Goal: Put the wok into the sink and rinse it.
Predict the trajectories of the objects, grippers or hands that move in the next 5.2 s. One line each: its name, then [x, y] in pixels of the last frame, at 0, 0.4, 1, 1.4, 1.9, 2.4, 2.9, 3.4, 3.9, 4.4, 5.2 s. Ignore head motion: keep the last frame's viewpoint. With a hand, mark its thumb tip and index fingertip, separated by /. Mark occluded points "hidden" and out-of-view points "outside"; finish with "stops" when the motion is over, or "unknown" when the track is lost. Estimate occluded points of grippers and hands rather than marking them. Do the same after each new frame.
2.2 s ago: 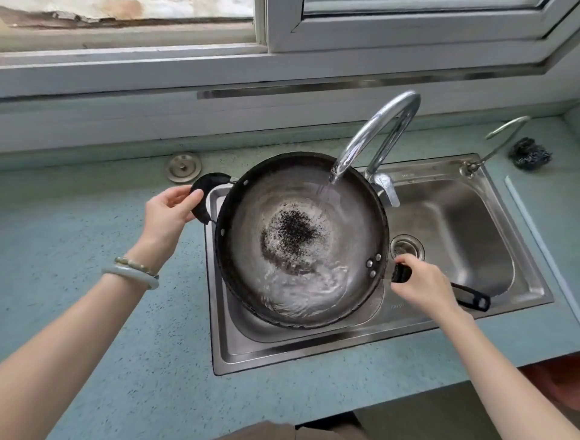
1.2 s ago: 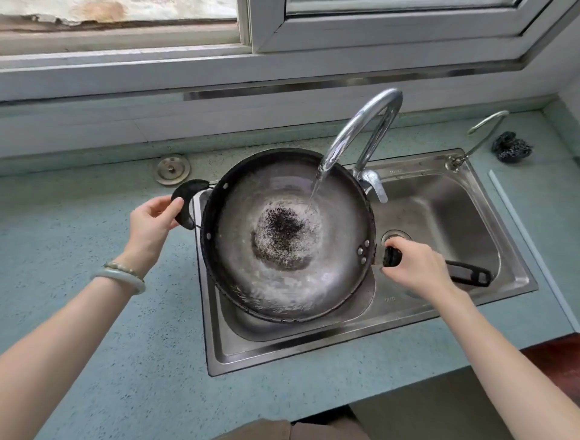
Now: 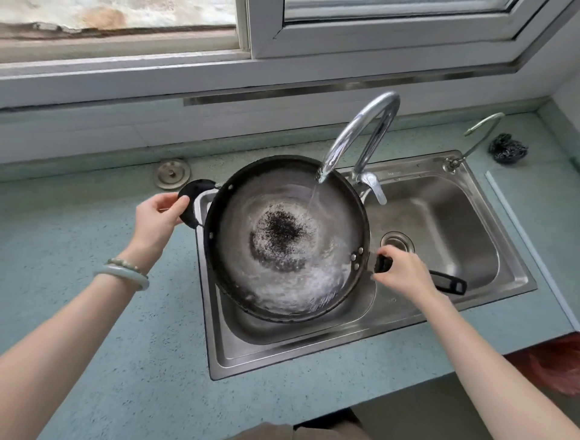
dark wok with black handles: [286, 239] [286, 266] [306, 246] [336, 259] [335, 257] [348, 259] [361, 257] [324, 251] [277, 237] [274, 234] [295, 229]
left hand: [186, 197]/[186, 195] [193, 211]/[192, 219] [204, 216]/[208, 220] [241, 227]/[247, 236] [250, 231]/[254, 240] [270, 233]/[275, 236] [284, 236]/[290, 234] [245, 216]/[244, 223] [187, 188]/[183, 190] [190, 167]/[175, 168] [227, 158]/[210, 141]
right hand: [374, 278]/[376, 256] [379, 292]/[379, 275] [413, 255]/[405, 245] [455, 269]/[455, 266] [455, 257]/[459, 255] [472, 246]/[482, 241] [490, 243]/[501, 243] [433, 272]/[438, 247] [372, 271]/[366, 255] [360, 269]/[355, 256] [365, 268]/[357, 256]

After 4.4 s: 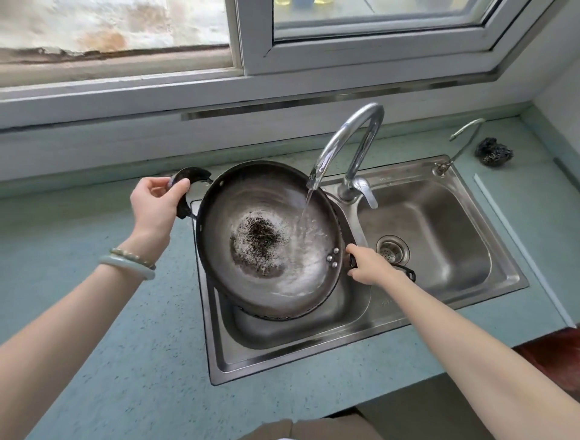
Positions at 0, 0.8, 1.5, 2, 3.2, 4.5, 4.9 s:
dark wok with black handles: [270, 239] [289, 234] [299, 227] [290, 232] [293, 262] [298, 257] [302, 247]
left hand: [187, 177]/[174, 179] [222, 168]/[206, 153] [259, 148]/[236, 128] [220, 156]/[208, 145] [210, 208]/[211, 217] [222, 228]/[214, 243] [225, 219]/[210, 239]
right hand: [354, 272]/[350, 260] [360, 271]/[352, 260] [349, 260]/[351, 255] [351, 265]/[352, 259] [382, 291]/[390, 286] [382, 301]/[391, 296] [388, 272]/[390, 267]

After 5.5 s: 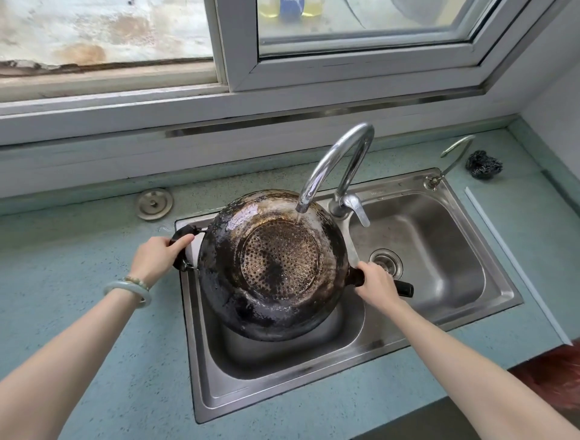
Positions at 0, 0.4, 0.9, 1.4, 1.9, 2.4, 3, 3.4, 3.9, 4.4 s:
dark wok with black handles: [274, 265] [261, 263] [271, 262] [280, 260] [294, 256] [304, 265] [314, 268] [302, 265] [267, 260] [254, 251]
left hand: [192, 234]/[172, 258] [179, 229]/[161, 255] [190, 229]/[179, 251] [191, 230]/[191, 244] [207, 235]/[209, 243] [217, 241]/[218, 254] [229, 236]/[227, 251] [216, 234]/[215, 250] [178, 235]/[177, 250] [162, 234]/[161, 251]
right hand: [359, 288]/[357, 277] [353, 284]/[345, 271] [363, 286]/[353, 272] [368, 284]/[361, 278] [384, 279]/[376, 270] [397, 292]/[387, 282] [406, 304]/[395, 288] [392, 301]/[384, 287] [358, 282]/[352, 275] [344, 274]/[338, 264]

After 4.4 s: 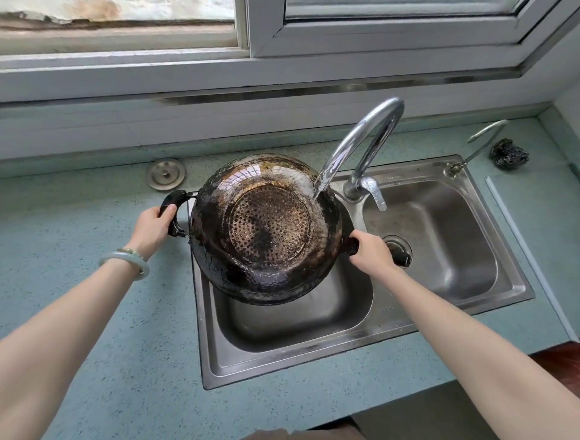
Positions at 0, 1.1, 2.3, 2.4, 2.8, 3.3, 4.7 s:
dark wok with black handles: [266, 229] [313, 245] [294, 256] [294, 257] [292, 259] [298, 245] [306, 248]
left hand: [174, 205]/[173, 222] [224, 217]/[220, 230] [211, 216]/[208, 233] [211, 217]/[207, 233] [211, 219]/[208, 233] [209, 216]/[209, 231] [215, 218]/[220, 232]
right hand: [356, 257]/[350, 247] [399, 286]/[399, 282] [382, 286]/[384, 284] [382, 287]/[384, 284] [381, 289]/[383, 287] [394, 276]/[386, 267] [406, 273]/[396, 266]

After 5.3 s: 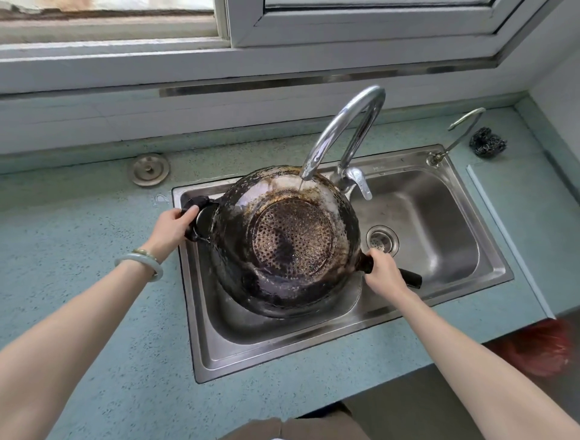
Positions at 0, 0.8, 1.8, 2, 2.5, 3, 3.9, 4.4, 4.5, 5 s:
dark wok with black handles: [285, 241] [281, 247] [279, 256] [277, 259] [274, 256] [273, 258] [273, 258] [272, 258] [272, 257] [284, 239]
left hand: [198, 206]/[196, 222] [188, 215]/[187, 213] [199, 211]/[192, 204] [203, 216]/[194, 205] [200, 214]/[193, 202] [196, 216]/[189, 203] [197, 217]/[190, 200] [201, 216]/[187, 205] [197, 218]/[191, 212] [192, 207]/[190, 211]
right hand: [368, 272]/[368, 268] [368, 273]/[367, 272] [363, 291]/[364, 282] [361, 291]/[360, 278] [354, 290]/[358, 276] [368, 204]/[365, 211] [359, 219]/[366, 222] [355, 300]/[359, 277] [360, 296]/[360, 278] [395, 263]/[400, 263]

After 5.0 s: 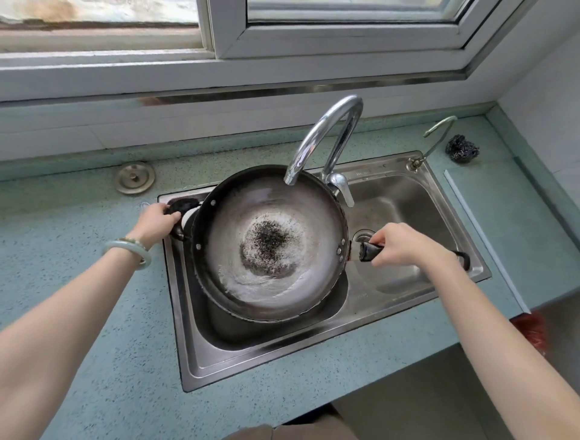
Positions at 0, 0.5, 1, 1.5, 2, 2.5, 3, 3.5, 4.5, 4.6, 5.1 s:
dark wok with black handles: [270, 243] [262, 264] [264, 245] [274, 251] [275, 246] [276, 244] [287, 216] [288, 236] [291, 241] [291, 247] [290, 258]
left hand: [178, 214]/[177, 218] [175, 211]/[171, 220] [172, 220]/[166, 208] [175, 268]/[161, 252] [167, 271]/[147, 263] [155, 265]/[129, 258] [128, 244]/[91, 229] [147, 268]/[120, 255] [150, 278]/[117, 269] [153, 285]/[124, 278] [157, 295]/[131, 286]
right hand: [377, 263]/[382, 263] [372, 293]/[372, 291] [353, 285]/[355, 271] [371, 287]/[369, 275] [382, 284]/[378, 273] [396, 288]/[391, 275] [413, 274]/[437, 270] [405, 286]/[430, 283] [413, 283]/[432, 278] [405, 286]/[424, 281] [403, 294]/[420, 284]

